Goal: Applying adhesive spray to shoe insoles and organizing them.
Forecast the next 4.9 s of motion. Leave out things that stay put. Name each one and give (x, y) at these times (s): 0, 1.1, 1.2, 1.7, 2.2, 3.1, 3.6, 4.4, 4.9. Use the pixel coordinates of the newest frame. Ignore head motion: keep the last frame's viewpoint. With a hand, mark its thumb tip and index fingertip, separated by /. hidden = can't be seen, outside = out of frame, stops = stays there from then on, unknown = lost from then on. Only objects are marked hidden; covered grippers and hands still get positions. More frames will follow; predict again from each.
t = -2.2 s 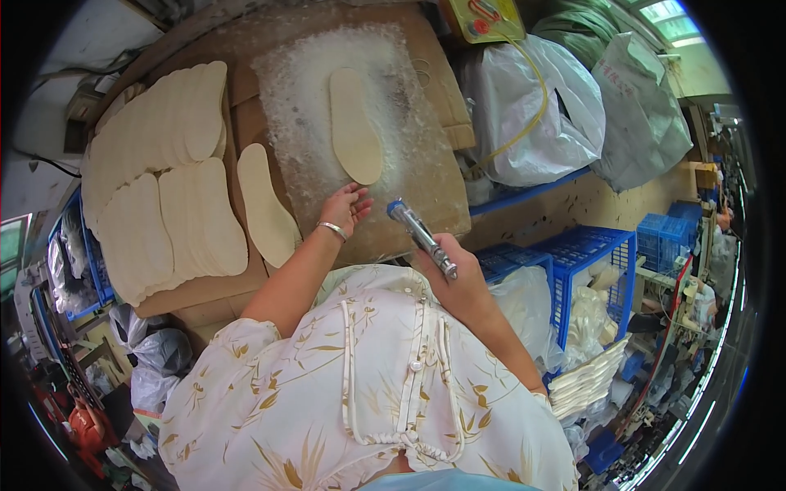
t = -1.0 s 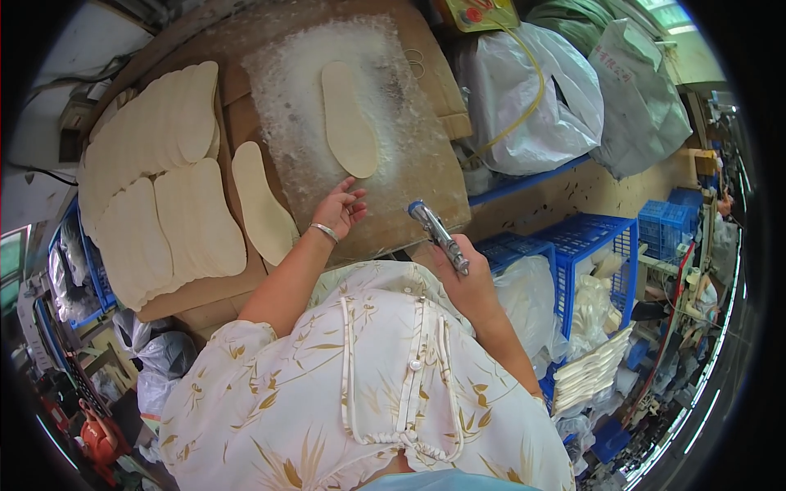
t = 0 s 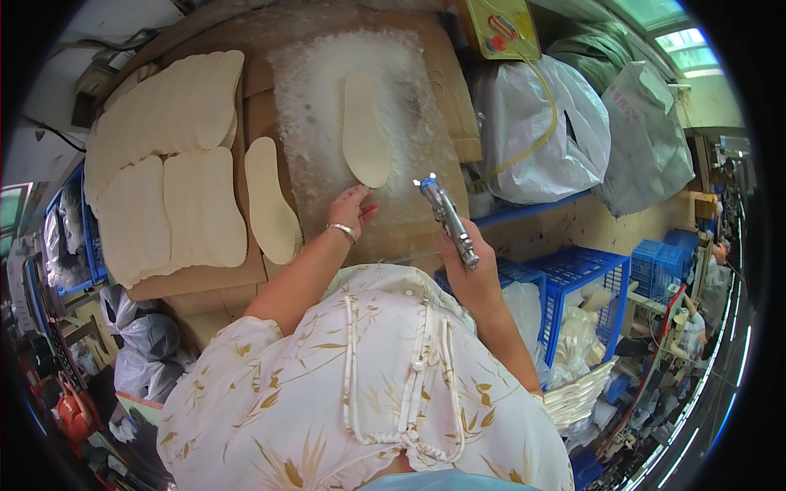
metal spray gun with blue nozzle: (447, 220) (423, 206) (420, 205) (393, 208) (401, 207) (458, 217) (441, 193) (437, 176) (440, 173)
cream shoe insole: (365, 129) (188, 134) (180, 137) (158, 211) stops
cream shoe insole: (269, 201) (269, 201) (269, 201) (269, 201) (269, 201) (351, 125) (361, 134) stops
left hand: (365, 190)/(364, 187) (170, 191)/(172, 183) (157, 203)/(159, 195) (163, 265)/(162, 263) (215, 235)/(206, 229) (334, 142)/(329, 136) (367, 187)/(369, 191) stops
right hand: (443, 241)/(449, 227) (421, 222)/(423, 224) (418, 221)/(420, 224) (394, 221)/(397, 219) (402, 222)/(406, 219) (458, 232)/(458, 226) (440, 211)/(444, 201) (430, 190)/(440, 188) (430, 190)/(439, 188)

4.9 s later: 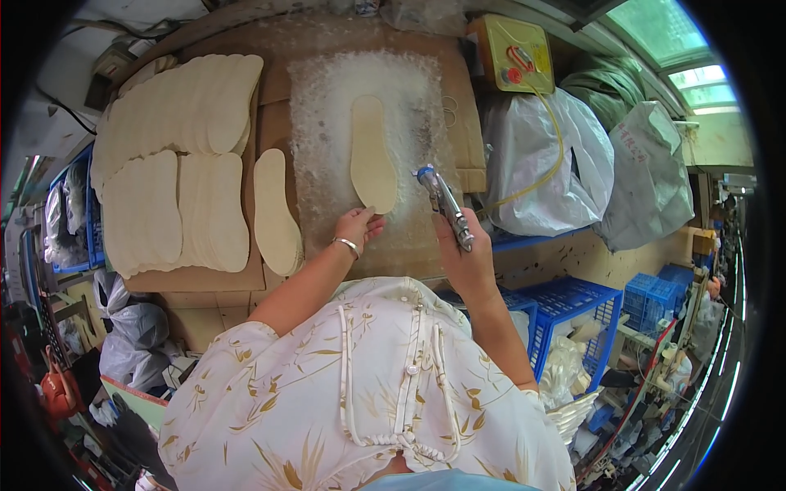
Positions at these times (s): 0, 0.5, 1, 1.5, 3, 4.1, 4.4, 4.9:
metal spray gun with blue nozzle: (445, 207) (441, 216) (437, 232) (445, 234) (433, 266) (433, 278) stops
right hand: (433, 224)/(442, 222) (433, 231)/(442, 227) (434, 248)/(444, 241) (434, 255)/(444, 248) (431, 280)/(441, 273) (432, 292)/(442, 285) (435, 292)/(445, 286) (429, 296)/(439, 289)

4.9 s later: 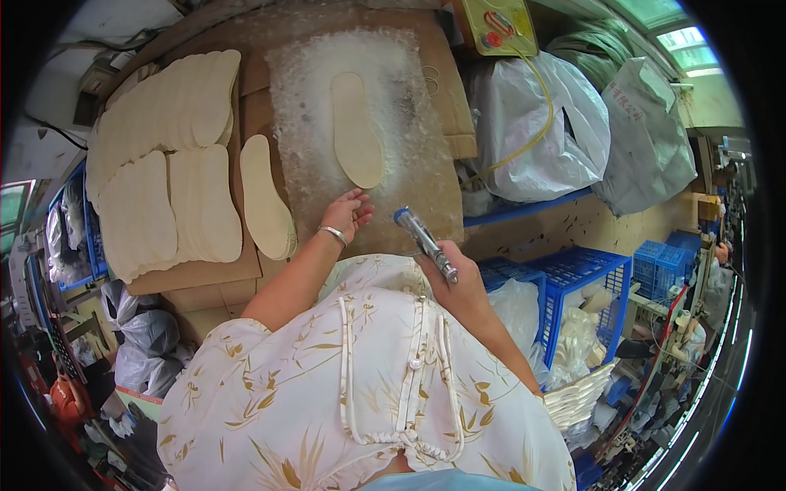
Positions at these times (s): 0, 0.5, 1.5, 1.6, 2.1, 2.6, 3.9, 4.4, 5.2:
metal spray gun with blue nozzle: (426, 244) (441, 244) (453, 210) (464, 210) (423, 200) (399, 201) (435, 214) (459, 216) (427, 164)
cream shoe insole: (356, 131) (356, 131) (350, 131) (353, 120) (183, 140) (168, 205) stops
cream shoe insole: (265, 198) (265, 198) (265, 198) (265, 198) (265, 198) (265, 198) (294, 163) (357, 131) (356, 131)
left hand: (359, 202)/(360, 192) (360, 203)/(360, 192) (360, 176)/(360, 176) (355, 163)/(356, 161) (184, 202)/(184, 192) (170, 255)/(172, 249) (276, 183)/(273, 177) (347, 164)/(347, 165) (360, 181)/(360, 184)
right hand: (423, 263)/(433, 256) (436, 261)/(443, 256) (451, 230)/(453, 217) (460, 229)/(460, 221) (423, 212)/(426, 212) (400, 215)/(403, 208) (437, 231)/(437, 221) (457, 232)/(458, 221) (420, 180)/(430, 178)

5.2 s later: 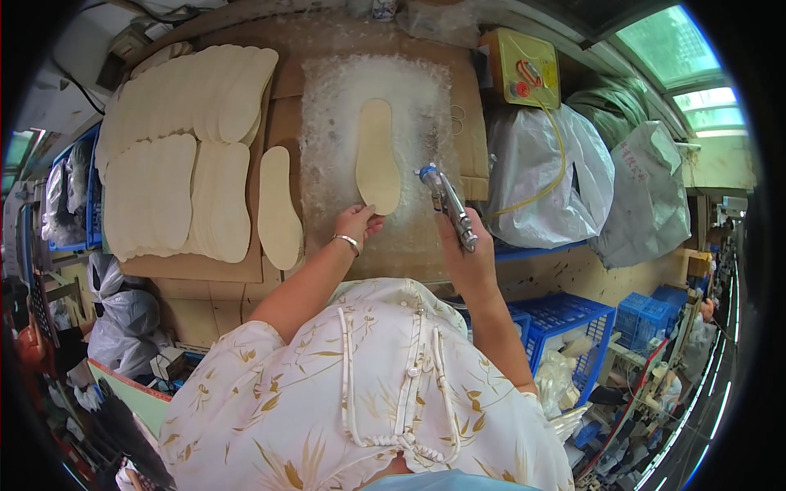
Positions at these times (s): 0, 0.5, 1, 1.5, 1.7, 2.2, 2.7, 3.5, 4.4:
metal spray gun with blue nozzle: (448, 206) (453, 209) (444, 214) (455, 202) (443, 223) (452, 224) (442, 240) (446, 243) (437, 265)
right hand: (440, 220)/(448, 220) (444, 225)/(451, 224) (440, 225)/(448, 226) (446, 219)/(454, 219) (439, 233)/(447, 233) (442, 239)/(451, 236) (439, 254)/(448, 249) (438, 261)/(448, 256) (432, 281)/(442, 275)

